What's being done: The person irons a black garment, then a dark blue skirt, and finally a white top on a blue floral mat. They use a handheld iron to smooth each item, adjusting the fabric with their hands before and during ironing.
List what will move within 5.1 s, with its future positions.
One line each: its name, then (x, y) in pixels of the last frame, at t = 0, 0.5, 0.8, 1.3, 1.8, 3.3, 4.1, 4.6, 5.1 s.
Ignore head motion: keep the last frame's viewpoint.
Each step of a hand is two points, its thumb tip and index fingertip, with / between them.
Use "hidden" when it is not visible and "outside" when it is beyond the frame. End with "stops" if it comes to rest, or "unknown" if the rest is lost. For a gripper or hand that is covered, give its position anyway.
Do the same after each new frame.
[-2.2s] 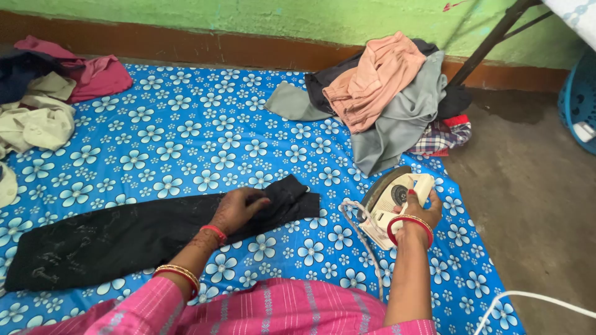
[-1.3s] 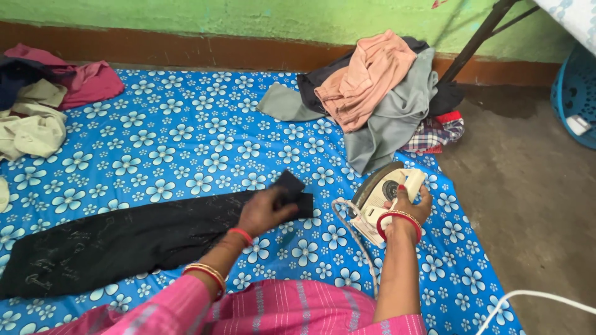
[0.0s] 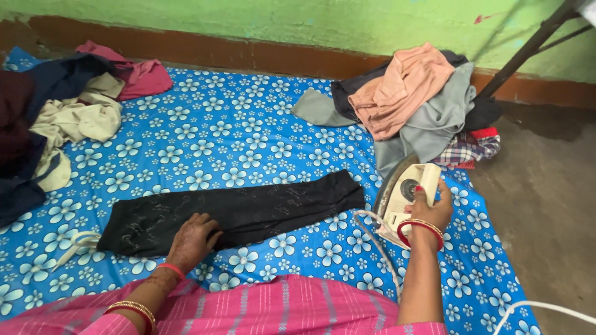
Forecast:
black patterned pants: (228, 216) (223, 216) (218, 218) (222, 217) (218, 217) (225, 220) (240, 218) (241, 220) (234, 222)
cream electric iron: (406, 198) (401, 205) (404, 202) (404, 199) (405, 198) (351, 218) (204, 224) (196, 230) (260, 216)
left hand: (220, 233)/(219, 227) (261, 213)/(255, 211) (332, 192)/(332, 189) (341, 179)/(340, 177) (293, 225)/(289, 207) (217, 237)/(201, 203) (126, 217)/(109, 222) (123, 217)/(112, 225) (120, 215)/(111, 223)
right hand: (418, 187)/(434, 179) (411, 192)/(428, 183) (415, 189)/(431, 181) (416, 188)/(433, 181) (413, 187)/(430, 174) (358, 204)/(368, 184) (207, 218)/(198, 196) (197, 223)/(186, 202) (266, 211)/(262, 189)

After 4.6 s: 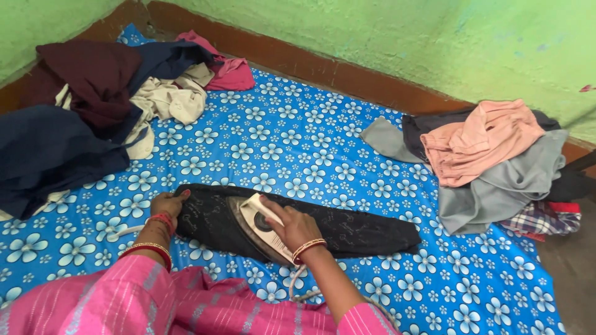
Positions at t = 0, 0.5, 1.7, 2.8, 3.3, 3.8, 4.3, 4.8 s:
black patterned pants: (289, 223) (284, 224) (297, 224) (282, 222) stops
cream electric iron: (264, 228) (323, 231) (245, 219) (369, 242) (400, 247) (428, 262) (447, 263) (429, 257)
left hand: (189, 191)/(177, 195) (189, 189)/(178, 193) (186, 202)/(178, 210) (184, 201)/(173, 210) (184, 200)/(173, 209) stops
right hand: (266, 221)/(261, 199) (330, 228)/(332, 206) (248, 211)/(248, 187) (379, 235)/(388, 213) (408, 238)/(421, 219) (438, 251)/(455, 237) (457, 252)/(471, 234) (437, 247)/(451, 229)

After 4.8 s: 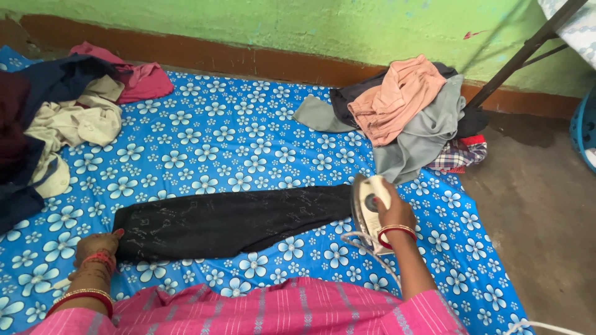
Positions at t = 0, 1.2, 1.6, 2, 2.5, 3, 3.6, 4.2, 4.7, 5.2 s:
black patterned pants: (233, 221) (234, 224) (236, 222) (241, 219) (247, 220) (248, 226) (246, 226) (243, 227) (240, 223) (238, 223)
cream electric iron: (372, 211) (265, 230) (290, 217) (312, 207) (218, 215) (224, 226) (265, 206) (294, 206) (323, 201) (375, 228)
right hand: (376, 200)/(383, 181) (275, 233)/(263, 209) (297, 213)/(293, 190) (318, 204)/(321, 183) (226, 215)/(227, 199) (226, 222)/(240, 208) (267, 201)/(281, 186) (297, 201)/(312, 194) (326, 192)/(345, 190) (381, 212)/(395, 221)

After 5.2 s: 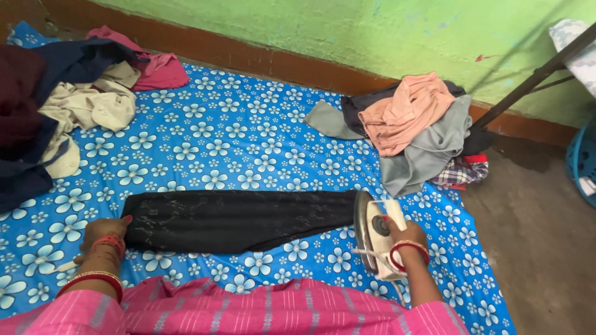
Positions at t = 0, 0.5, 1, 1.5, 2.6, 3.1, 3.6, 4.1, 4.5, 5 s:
black patterned pants: (240, 220) (238, 219) (251, 218) (282, 215) (433, 103) stops
cream electric iron: (380, 234) (432, 233) (417, 235) (404, 229) stops
navy pleated skirt: (20, 183) (20, 183) (20, 183) (20, 183) (20, 183) outside (232, 153) (272, 203) (270, 207) (264, 222)
left hand: (131, 218)/(118, 233) (127, 217)/(118, 231) (170, 204)/(161, 204) (242, 230)/(254, 194) outside outside (220, 208)/(233, 180) (240, 228)/(237, 210) (267, 231)/(260, 200) (244, 211)/(256, 206)
right hand: (386, 219)/(399, 229) (417, 227)/(435, 225) (389, 229)/(402, 219) (324, 239)/(331, 187) (309, 255)/(307, 236) (306, 239)/(305, 226) (318, 207)/(310, 203) (325, 216)/(352, 197) (305, 205)/(304, 200) (301, 221)/(305, 181)

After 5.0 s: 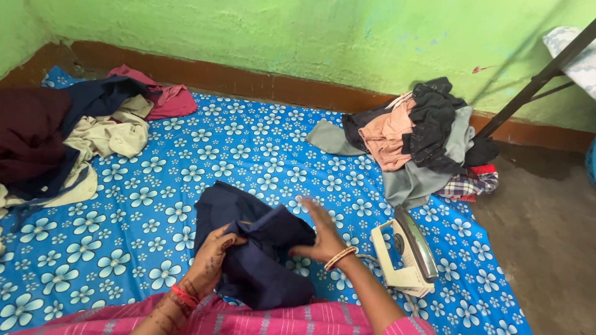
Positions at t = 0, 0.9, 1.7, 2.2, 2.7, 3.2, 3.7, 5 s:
navy pleated skirt: (253, 247) (308, 204) (289, 212) (281, 215) (278, 217) (272, 216) (276, 219) (259, 201)
left hand: (238, 236)/(250, 231) (206, 194)/(189, 185) (233, 241)/(231, 244) (220, 252)/(202, 249) (215, 246)/(200, 242) (216, 249)/(193, 237) (223, 237)/(205, 215) (236, 215)/(216, 192)
right hand: (295, 246)/(298, 205) (251, 262)/(246, 242) (311, 282)/(309, 266) (333, 263)/(340, 241) (342, 246)/(344, 233) (337, 254)/(353, 238) (354, 232)/(357, 229) (277, 162)/(286, 144)

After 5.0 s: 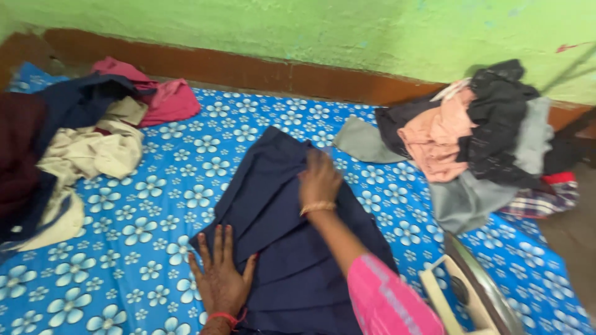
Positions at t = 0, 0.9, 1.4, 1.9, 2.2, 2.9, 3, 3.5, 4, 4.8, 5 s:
cream electric iron: (468, 296) (468, 296) (486, 294) (410, 271) (339, 319) (383, 287) (384, 289) (379, 289) (387, 291) (418, 292) (362, 310)
navy pleated skirt: (284, 237) (306, 254) (313, 262) (302, 245) (299, 239) (301, 247) (302, 249) (299, 244) (300, 251) stops
left hand: (254, 255)/(227, 227) (264, 283)/(232, 238) outside/(367, 330) (233, 291)/(217, 293) (238, 295)/(225, 295) (241, 308)/(240, 311) (240, 297)/(242, 300) (243, 314)/(236, 314) (244, 324)/outside (237, 318)/(234, 322) (237, 320)/(231, 325)
right hand: (300, 177)/(312, 154) (407, 300)/(407, 296) (435, 288)/(453, 273) (410, 267)/(423, 257) (338, 300)/(354, 287) (382, 266)/(401, 254) (383, 268)/(401, 254) (377, 271)/(393, 251) (386, 275)/(398, 256) (419, 290)/(431, 279) (357, 306)/(379, 285)

